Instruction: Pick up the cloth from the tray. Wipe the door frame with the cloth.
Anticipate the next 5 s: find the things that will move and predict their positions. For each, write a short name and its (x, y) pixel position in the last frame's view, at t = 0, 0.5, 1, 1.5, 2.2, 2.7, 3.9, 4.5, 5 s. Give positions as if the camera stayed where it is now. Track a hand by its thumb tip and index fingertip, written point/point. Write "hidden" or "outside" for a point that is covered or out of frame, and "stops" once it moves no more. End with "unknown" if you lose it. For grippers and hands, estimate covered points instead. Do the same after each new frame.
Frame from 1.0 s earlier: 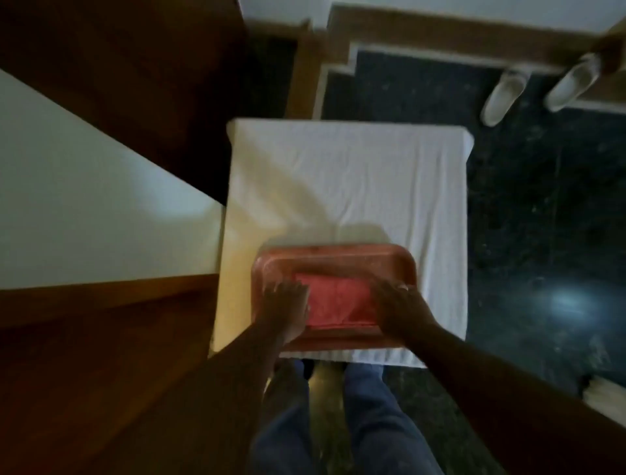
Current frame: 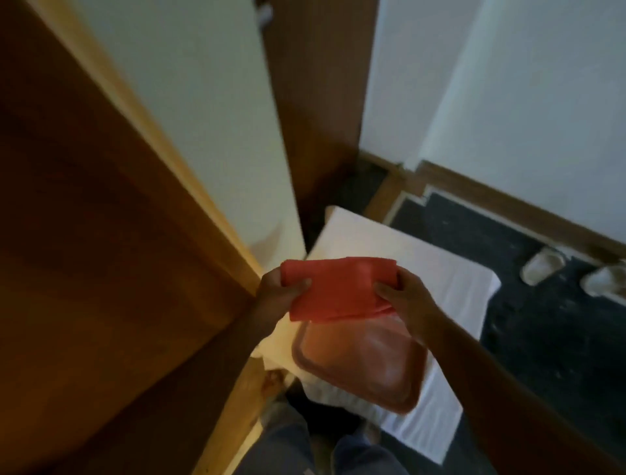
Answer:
red cloth: (339, 289) (27, 153) hidden outside hidden hidden hidden hidden hidden
left hand: (311, 281)/(306, 271) outside unknown
right hand: (371, 284)/(376, 274) (73, 102)/(122, 78) unknown

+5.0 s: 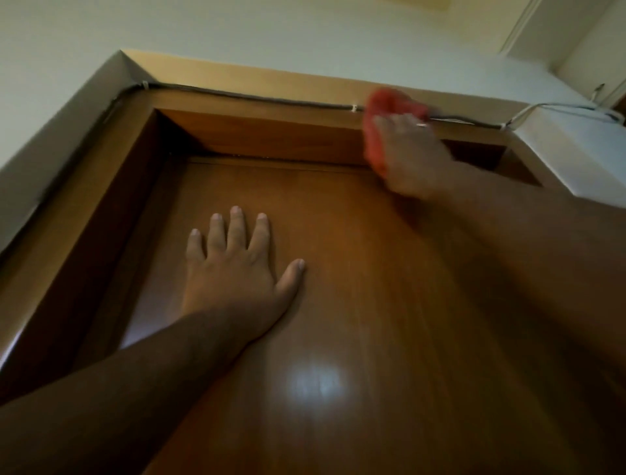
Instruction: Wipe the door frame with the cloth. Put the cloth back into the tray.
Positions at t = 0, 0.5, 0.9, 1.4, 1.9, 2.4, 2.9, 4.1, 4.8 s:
red cloth: (389, 127) (272, 124) (489, 135) (608, 245) outside outside hidden hidden hidden
left hand: (303, 258)/(261, 210) (301, 258)/(260, 210) (304, 260)/(262, 211) (432, 373)/(378, 315) outside/(510, 443) outside outside unknown
right hand: (386, 161)/(382, 129) (277, 166)/(253, 104) (479, 166)/(479, 137) (572, 296)/(574, 237) outside outside unknown

